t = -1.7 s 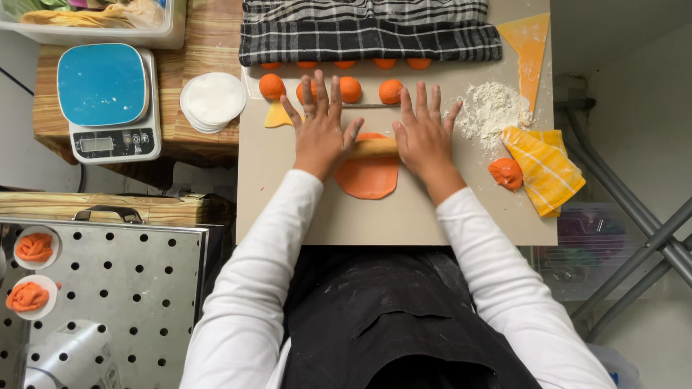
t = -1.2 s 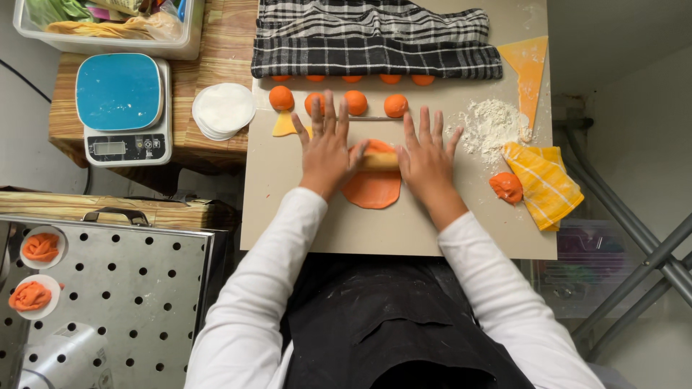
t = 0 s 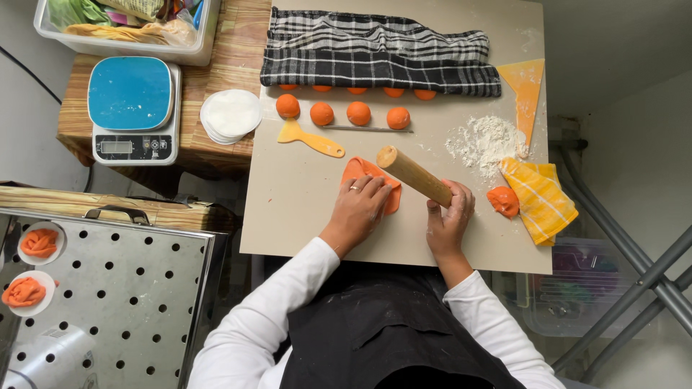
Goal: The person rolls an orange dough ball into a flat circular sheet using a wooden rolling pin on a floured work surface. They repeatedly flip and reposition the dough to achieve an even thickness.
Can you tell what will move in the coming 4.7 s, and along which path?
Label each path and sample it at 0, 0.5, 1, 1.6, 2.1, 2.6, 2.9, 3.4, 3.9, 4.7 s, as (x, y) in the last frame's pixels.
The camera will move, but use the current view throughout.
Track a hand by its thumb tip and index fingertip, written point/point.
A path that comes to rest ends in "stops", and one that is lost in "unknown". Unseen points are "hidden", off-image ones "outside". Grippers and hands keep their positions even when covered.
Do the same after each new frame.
wooden rolling pin: (417, 177) (424, 177) (446, 178) (448, 176) (446, 176) (400, 183) (377, 201) (376, 195) (376, 166) (376, 191)
flat orange dough sheet: (371, 185) (379, 193) (379, 196) (396, 197) (370, 191) stops
left hand: (383, 199)/(389, 188) (389, 170)/(388, 169) (392, 173)/(406, 169) (364, 170)/(373, 161) (378, 224)/(372, 189) (373, 234)/(375, 216) (354, 216)/(349, 195) (359, 188)/(347, 155) (365, 132)/(340, 102) (365, 193)/(347, 156)
right hand: (429, 202)/(445, 182) (436, 201)/(450, 181) (448, 203)/(462, 184) (447, 202)/(461, 184) (445, 201)/(460, 183) (413, 203)/(429, 181) (391, 220)/(403, 192) (393, 201)/(402, 167) (394, 140)/(408, 105) (390, 198)/(404, 161)

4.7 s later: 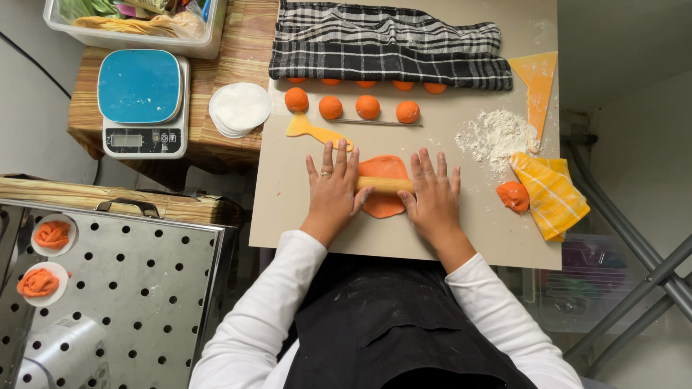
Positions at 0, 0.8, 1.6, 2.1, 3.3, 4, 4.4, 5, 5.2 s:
wooden rolling pin: (385, 186) (387, 217) (386, 180) (385, 164) (389, 204) (386, 172) (387, 194) (387, 171) (385, 185)
left hand: (374, 188)/(356, 151) (376, 256)/(357, 211) (378, 179)/(356, 136) (381, 141)/(353, 102) (373, 232)/(360, 190) (375, 160)/(351, 121) (370, 209)/(355, 165) (374, 163)/(350, 122) (373, 194)/(351, 153)
right hand: (399, 193)/(413, 156) (396, 255)/(413, 218) (402, 175)/(414, 142) (402, 139)/(423, 105) (408, 229)/(414, 191) (405, 160)/(417, 127) (405, 210)/(414, 176) (409, 157)/(416, 127) (408, 188)/(411, 159)

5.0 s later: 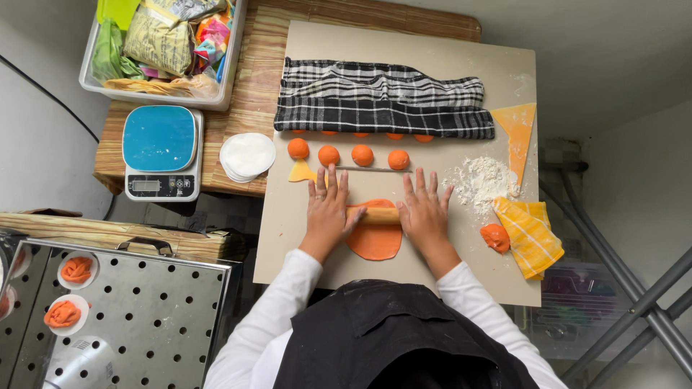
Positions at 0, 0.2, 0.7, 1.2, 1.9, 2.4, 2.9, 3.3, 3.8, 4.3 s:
wooden rolling pin: (378, 216) (377, 229) (378, 211) (377, 223) (376, 217) (376, 217) (378, 234) (379, 247) (378, 221) (379, 203)
left hand: (366, 209)/(345, 173) (366, 237)/(346, 200) (368, 197)/(344, 161) (366, 227)/(346, 190) (367, 218)/(349, 182) (368, 217)/(346, 182) (365, 246)/(349, 209) (368, 275)/(349, 237) (373, 229)/(352, 189) (376, 188)/(351, 151)
right hand: (399, 203)/(405, 176) (398, 232)/(401, 205) (396, 197)/(405, 165) (394, 224)/(398, 196) (387, 219)/(401, 184) (387, 215)/(400, 187) (387, 247)/(404, 215) (387, 274)/(404, 241) (385, 232)/(402, 196) (389, 187)/(409, 152)

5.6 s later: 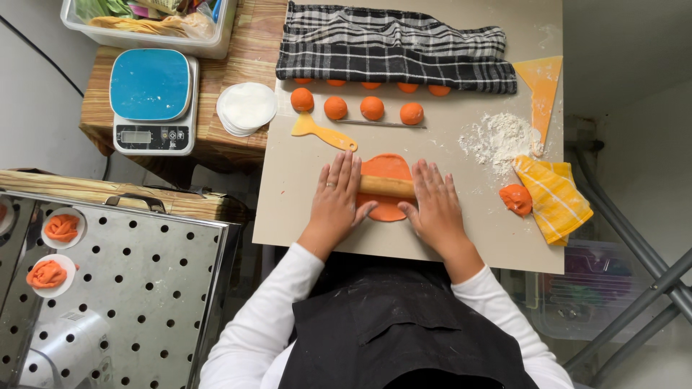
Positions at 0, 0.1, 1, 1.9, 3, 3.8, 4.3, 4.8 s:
wooden rolling pin: (388, 187) (387, 179) (390, 154) (384, 188) (382, 169) (382, 195) (383, 204) (383, 168)
left hand: (378, 207)/(357, 160) (380, 191)/(357, 146) (383, 130)/(354, 91) (376, 207)/(352, 163) (378, 164)/(353, 127) (374, 223)/(350, 177) (371, 246)/(352, 200) (380, 161)/(356, 119)
right hand: (396, 206)/(414, 167) (397, 190)/(415, 153) (397, 137)/(426, 87) (391, 208)/(409, 167) (387, 161)/(410, 121) (389, 216)/(409, 174) (390, 243)/(407, 200) (392, 153)/(407, 119)

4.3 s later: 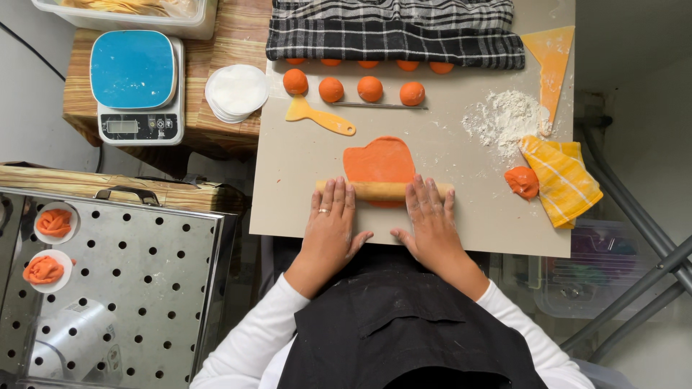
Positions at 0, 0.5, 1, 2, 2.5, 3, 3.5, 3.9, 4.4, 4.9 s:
wooden rolling pin: (384, 191) (383, 153) (385, 139) (384, 159) (384, 186) (385, 200) (386, 186) (385, 162) (386, 146) (386, 139)
left hand: (372, 235)/(351, 187) (379, 145)/(353, 101) (382, 117)/(354, 70) (379, 161)/(356, 121) (373, 218)/(357, 175) (367, 245)/(358, 202) (375, 219)/(358, 173) (381, 168)/(359, 123) (383, 127)/(358, 87) (383, 117)/(353, 72)
right hand: (392, 231)/(408, 186) (392, 137)/(408, 100) (393, 111)/(418, 63) (391, 152)/(408, 114) (398, 211)/(410, 173) (398, 241)/(408, 203) (393, 218)/(412, 172) (392, 157)/(407, 121) (391, 125)/(420, 77) (388, 113)/(425, 60)

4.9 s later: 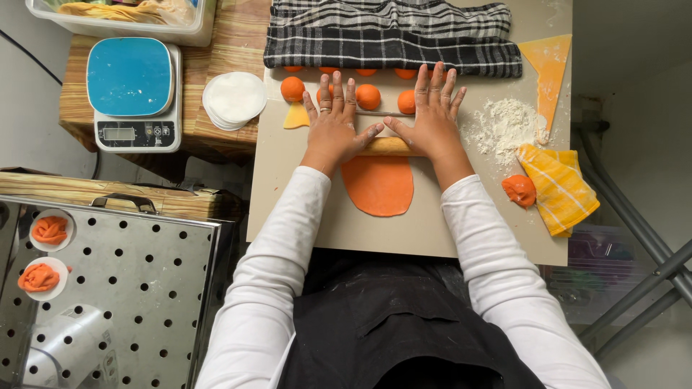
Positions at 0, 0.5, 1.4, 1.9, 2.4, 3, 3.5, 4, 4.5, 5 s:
wooden rolling pin: (385, 146) (383, 160) (384, 196) (381, 199) (378, 169) (381, 147) (380, 161) (379, 185) (380, 209) (381, 177)
left hand: (382, 124)/(352, 79) (381, 150)/(355, 109) (377, 231)/(358, 185) (380, 216)/(362, 176) (382, 156)/(367, 112) (379, 110)/(355, 68) (387, 140)/(355, 95) (384, 197)/(360, 151) (377, 254)/(362, 206) (387, 186)/(364, 135)
right hand: (387, 119)/(424, 67) (389, 144)/(410, 104) (393, 212)/(403, 182) (387, 212)/(393, 186) (383, 153)/(401, 114) (385, 114)/(411, 66) (383, 142)/(404, 101) (386, 194)/(399, 154) (389, 254)/(397, 216) (387, 182)/(400, 142)

